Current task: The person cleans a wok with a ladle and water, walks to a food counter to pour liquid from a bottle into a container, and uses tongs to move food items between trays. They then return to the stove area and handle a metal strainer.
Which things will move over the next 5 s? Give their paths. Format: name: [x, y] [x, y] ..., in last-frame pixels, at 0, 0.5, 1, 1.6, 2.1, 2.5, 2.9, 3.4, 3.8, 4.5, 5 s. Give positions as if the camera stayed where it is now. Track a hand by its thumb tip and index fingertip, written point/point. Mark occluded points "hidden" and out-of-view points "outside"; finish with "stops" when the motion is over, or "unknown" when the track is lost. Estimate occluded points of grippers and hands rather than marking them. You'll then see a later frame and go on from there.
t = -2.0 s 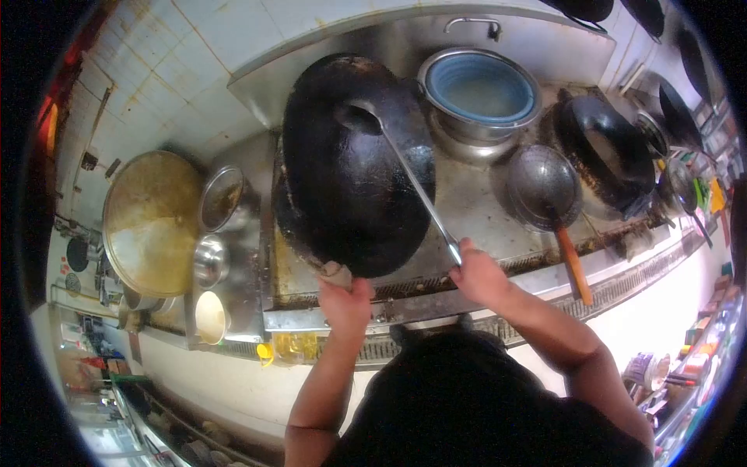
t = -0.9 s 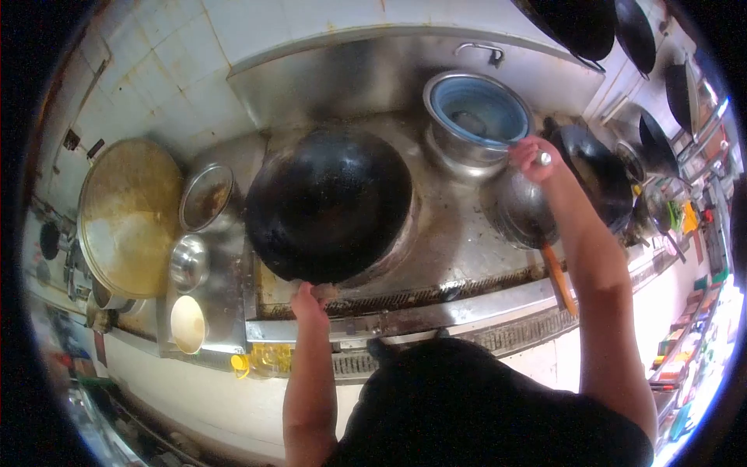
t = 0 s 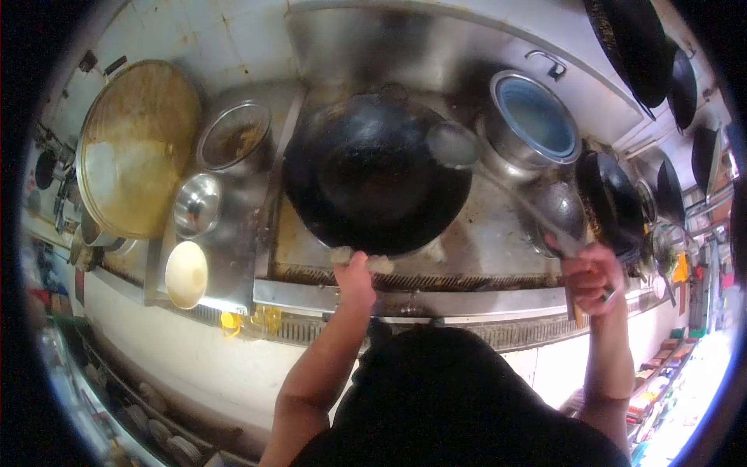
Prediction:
long steel ladle: [508, 194] [508, 182] [567, 154] [565, 146] [554, 169] [427, 238] [421, 174] [568, 221] [561, 252] stops
left hand: [362, 253]/[353, 251] [362, 251]/[353, 248] [359, 251]/[354, 251] [357, 253]/[352, 254] [363, 252]/[366, 253] [366, 252]/[365, 251] [364, 251]/[366, 252] [359, 254]/[358, 249] [353, 248]/[352, 243] [324, 258]/[321, 253] [458, 369]/[443, 374]
right hand: [587, 247]/[557, 238] [573, 284]/[564, 245] [573, 188]/[575, 189] [611, 158]/[595, 161] [625, 225]/[601, 215] [490, 310]/[469, 283] [439, 264]/[442, 228] [558, 322]/[572, 295] [557, 316]/[564, 296] [599, 352]/[602, 345] [642, 279]/[643, 276]

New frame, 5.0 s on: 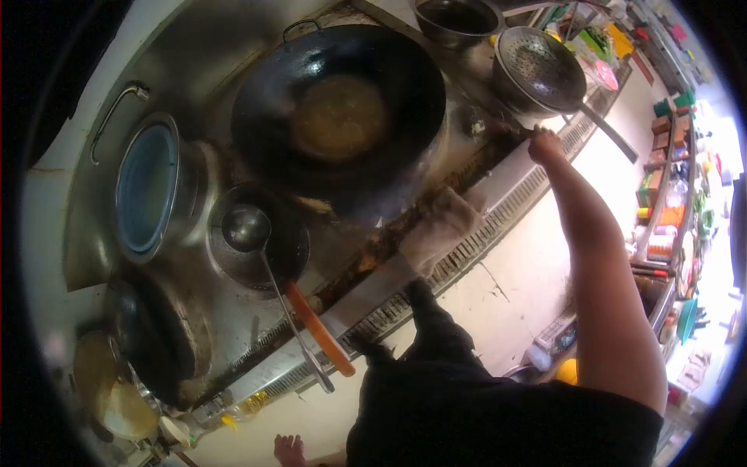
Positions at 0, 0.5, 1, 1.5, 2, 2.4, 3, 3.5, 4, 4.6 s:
wooden-handled wok brush: [504, 128] [503, 114] [493, 127] [214, 374] [161, 353] [156, 358] [158, 366] [157, 363] [153, 362] [161, 368]
left hand: [275, 436]/[280, 433] [294, 414]/[297, 412] [296, 436]/[300, 432] [238, 444]/[240, 439] [203, 440]/[207, 435] [172, 408]/[176, 403] stops
right hand: [535, 140]/[537, 129] [527, 150]/[519, 126] [512, 174]/[511, 165] [241, 401]/[231, 385] [157, 360]/[157, 353] [152, 363]/[152, 360] [157, 373]/[156, 367] stops

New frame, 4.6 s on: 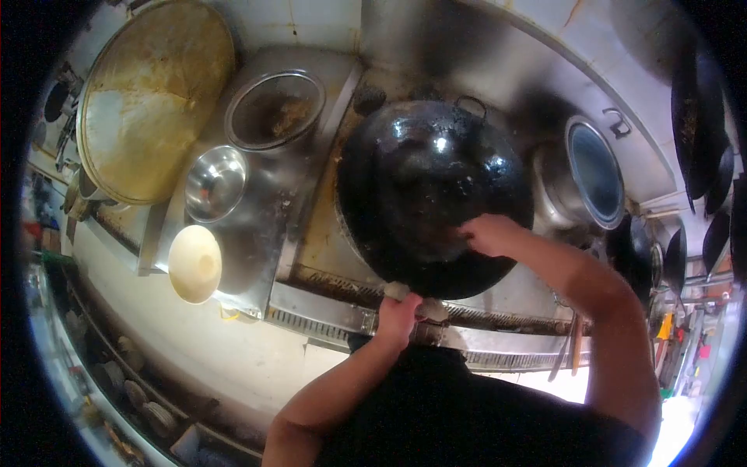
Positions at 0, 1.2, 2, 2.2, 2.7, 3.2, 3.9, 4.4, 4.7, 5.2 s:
wooden-handled wok brush: [447, 238] [368, 185] [392, 181] [395, 244] [420, 170] [448, 167] [411, 206] [408, 192] [490, 259] [414, 218]
right hand: [474, 242]/[466, 235] [399, 203]/[393, 185] [409, 199]/[406, 185] [429, 255]/[415, 238] [436, 189]/[433, 175] [465, 179]/[461, 172] [432, 219]/[422, 207] [423, 203]/[418, 190] [519, 258]/[510, 252] [429, 231]/[423, 218]

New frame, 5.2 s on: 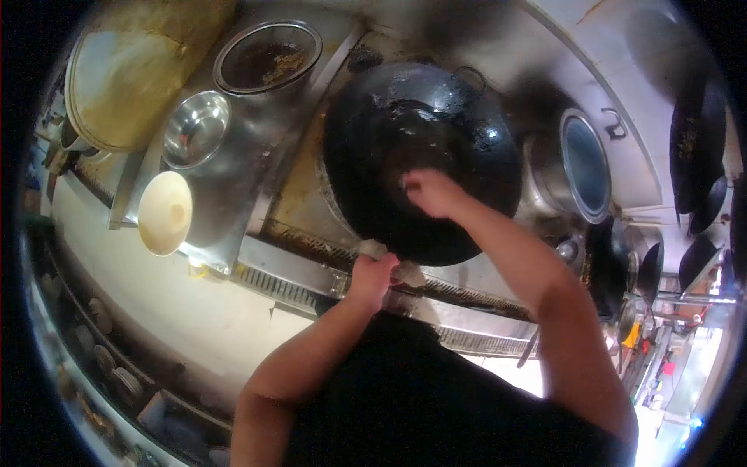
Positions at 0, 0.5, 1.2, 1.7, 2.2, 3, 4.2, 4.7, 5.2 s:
large black wok: [421, 163] [420, 162] [417, 160] [423, 158] [425, 160] [459, 174] [454, 186] [452, 173] [449, 171]
long steel ladle: [565, 253] [565, 253] [565, 253] [565, 253] [565, 253] [565, 253] [565, 253] [565, 253] [626, 298]
wooden-handled wok brush: [399, 179] [438, 125] [453, 116] [484, 155] [436, 208] [523, 187] [536, 269] [501, 306] [501, 306]
small beige cloth: [392, 262] [392, 262] [394, 263] [397, 264] [395, 263] [401, 287] [374, 273] [392, 264] [391, 263]
left hand: [394, 257]/[389, 255] [394, 257]/[388, 253] [393, 258]/[390, 256] [395, 258]/[394, 257] [398, 259]/[395, 254] [407, 292]/[402, 273] [371, 265]/[367, 258] [385, 253]/[386, 248] [384, 252]/[384, 247]
right hand: [413, 194]/[408, 180] [450, 139]/[447, 134] [468, 134]/[463, 123] [496, 171]/[486, 158] [458, 221]/[446, 205] [530, 217]/[530, 200] [526, 287]/[531, 278] [532, 346]/[544, 347] [563, 327]/[563, 326]

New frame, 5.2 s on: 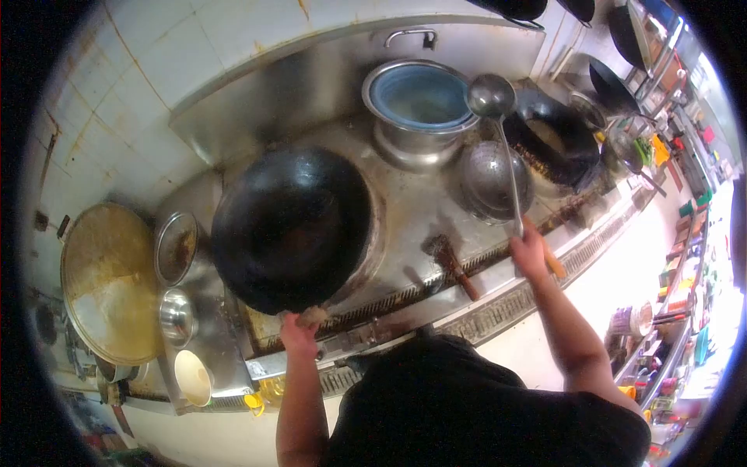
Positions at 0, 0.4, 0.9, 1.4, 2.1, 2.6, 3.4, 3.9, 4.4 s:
large black wok: [292, 230] [290, 231] [287, 233] [280, 237] [272, 246] [273, 242] [279, 239] [278, 239] [271, 242]
long steel ladle: [508, 158] [455, 120] [420, 128] [286, 245] [253, 286] [253, 308] [371, 169] [310, 153] [194, 328]
right hand: [513, 238]/[515, 237] [472, 153]/[479, 154] [471, 112]/[469, 119] [503, 161]/[468, 170] [303, 282]/[299, 285] [337, 298]/[331, 300] [459, 142]/[460, 149] [475, 94]/[456, 107] [415, 270]/[384, 273]

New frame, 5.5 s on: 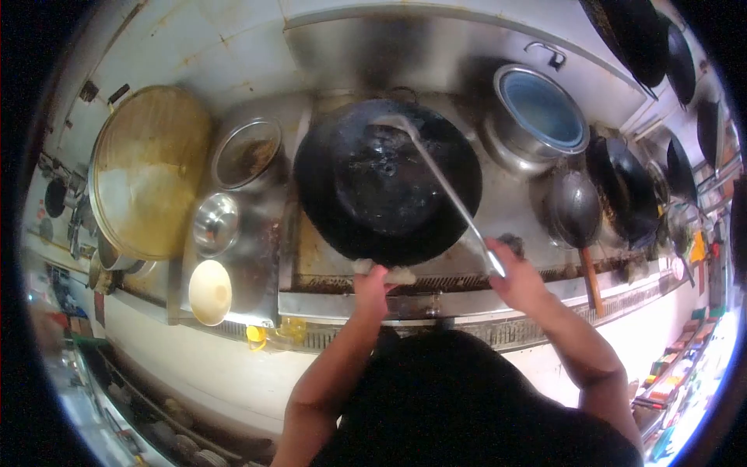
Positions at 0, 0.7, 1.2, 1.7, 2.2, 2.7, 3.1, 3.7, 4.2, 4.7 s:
large black wok: [388, 183] [422, 145] [446, 146] [425, 150] [385, 181] [384, 180] [377, 170] stops
long steel ladle: [434, 173] [486, 171] [498, 172] [489, 177] [556, 208] [572, 245] [574, 241] [574, 241] hidden hidden
small beige cloth: [390, 273] [425, 260] [451, 262] [432, 269] [394, 272] [394, 268] [388, 267] [388, 267] [388, 267] hidden
left hand: [384, 267]/[381, 260] [451, 264]/[429, 248] [480, 270]/[452, 248] [453, 271]/[440, 254] [384, 263]/[384, 258] [384, 259]/[386, 251] [411, 342]/[401, 335] [374, 404]/[371, 398] [344, 447]/[342, 447] [348, 457]/[350, 454]
right hand: [497, 278]/[494, 238] [537, 267]/[538, 230] [540, 276]/[546, 238] [539, 274]/[539, 237] [555, 310]/[567, 292] [568, 300]/[566, 290] [564, 303]/[577, 282] [446, 369]/[446, 362] [374, 370]/[373, 358] [267, 380]/[269, 370]

